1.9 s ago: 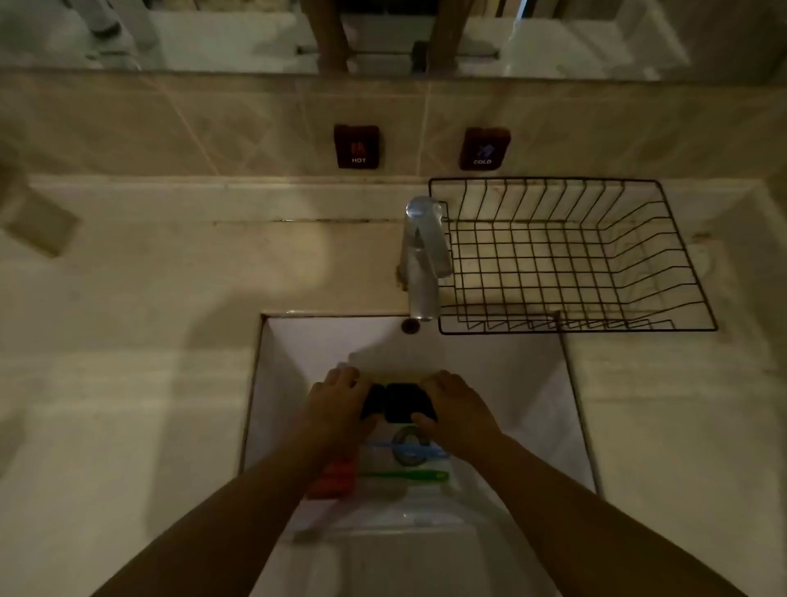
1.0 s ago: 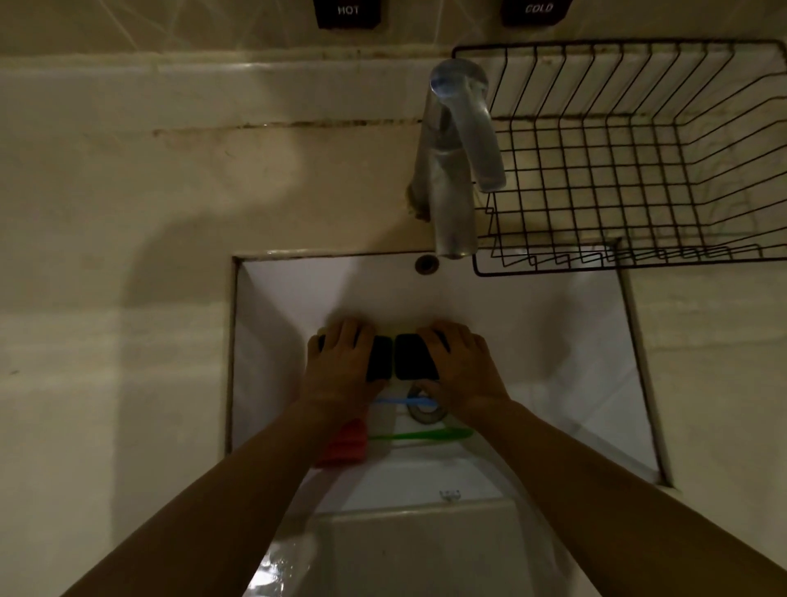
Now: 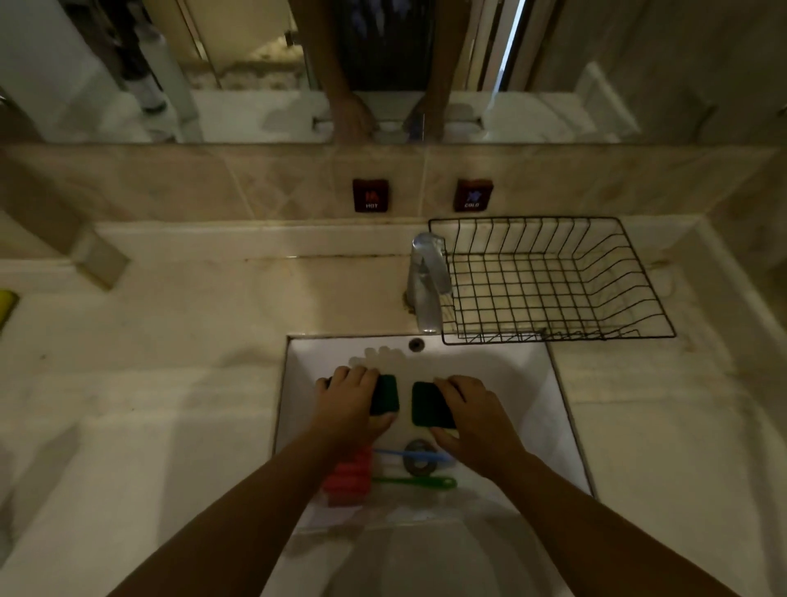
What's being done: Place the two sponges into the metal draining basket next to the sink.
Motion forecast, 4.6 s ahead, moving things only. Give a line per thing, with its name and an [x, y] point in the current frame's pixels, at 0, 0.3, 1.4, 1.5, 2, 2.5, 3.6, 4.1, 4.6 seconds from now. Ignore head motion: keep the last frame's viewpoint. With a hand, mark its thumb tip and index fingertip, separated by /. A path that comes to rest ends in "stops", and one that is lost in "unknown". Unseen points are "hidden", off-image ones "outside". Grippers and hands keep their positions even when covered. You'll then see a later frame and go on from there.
green and yellow sponge: [365, 394] [362, 394] [499, 363] [512, 354] [516, 304] [501, 275] [479, 265] stops
green and yellow sponge: [443, 405] [455, 398] [577, 361] [580, 352] [577, 304] [558, 275] [530, 263] stops
left hand: [395, 413]/[379, 373] [393, 414]/[375, 371] [537, 387]/[511, 333] [551, 379]/[524, 326] [549, 324]/[528, 279] [526, 289]/[511, 252] [500, 276]/[486, 246] stops
right hand: [427, 430]/[436, 381] [437, 421]/[447, 371] [567, 385]/[569, 331] [571, 376]/[573, 322] [571, 322]/[568, 273] [550, 288]/[549, 256] [524, 277]/[527, 253] stops

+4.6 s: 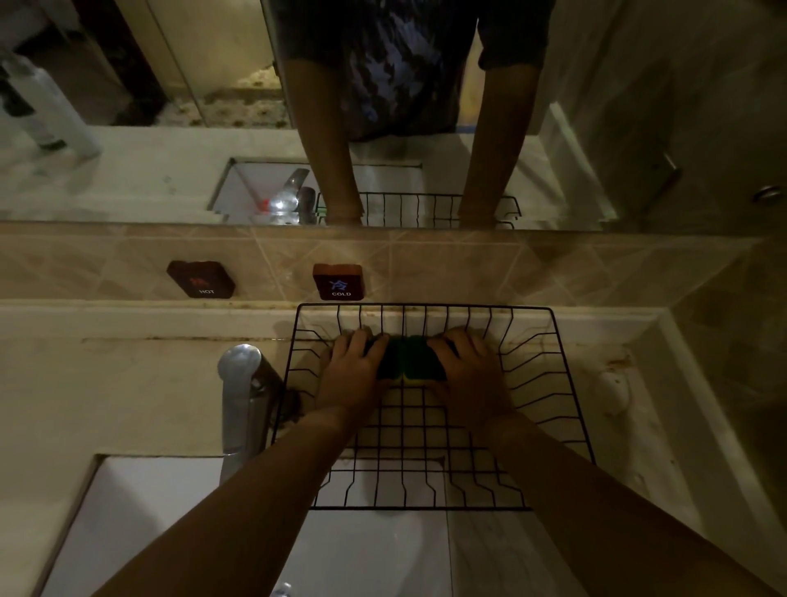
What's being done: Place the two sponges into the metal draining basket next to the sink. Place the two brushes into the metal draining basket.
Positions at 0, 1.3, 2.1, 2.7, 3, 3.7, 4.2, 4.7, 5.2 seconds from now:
blue-handled brush with red sponge head: outside outside outside outside outside outside outside [240, 587] [231, 581]
left hand: [390, 374]/[385, 331] [285, 571]/[298, 529] outside outside outside outside outside outside outside
right hand: [419, 377]/[435, 344] [340, 586]/[360, 522] outside outside outside outside outside outside outside

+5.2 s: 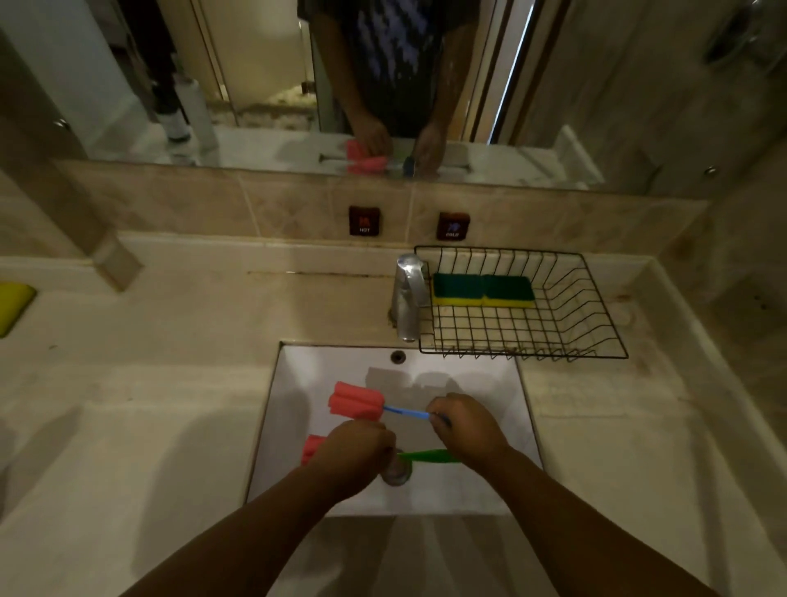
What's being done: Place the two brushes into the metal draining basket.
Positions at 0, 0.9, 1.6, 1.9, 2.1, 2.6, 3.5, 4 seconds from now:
blue-handled brush with red sponge head: [392, 410] [405, 365] [467, 345] [497, 316] [495, 307] [475, 316] stops
green-handled brush with red sponge head: [382, 454] [400, 409] [458, 380] [493, 352] [505, 340] [489, 338] [482, 346] [483, 345]
left hand: [395, 451]/[390, 453] [422, 404]/[411, 405] [482, 376]/[469, 376] [516, 345]/[507, 348] [524, 332]/[518, 335] [510, 326]/[505, 330] [499, 336]/[492, 343] [498, 335]/[496, 341]
right hand: [428, 413]/[426, 420] [440, 368]/[446, 380] [505, 350]/[507, 362] [530, 317]/[541, 327] [526, 305]/[530, 315] [508, 312]/[506, 317] [508, 313]/[506, 311] [512, 314]/[506, 309]

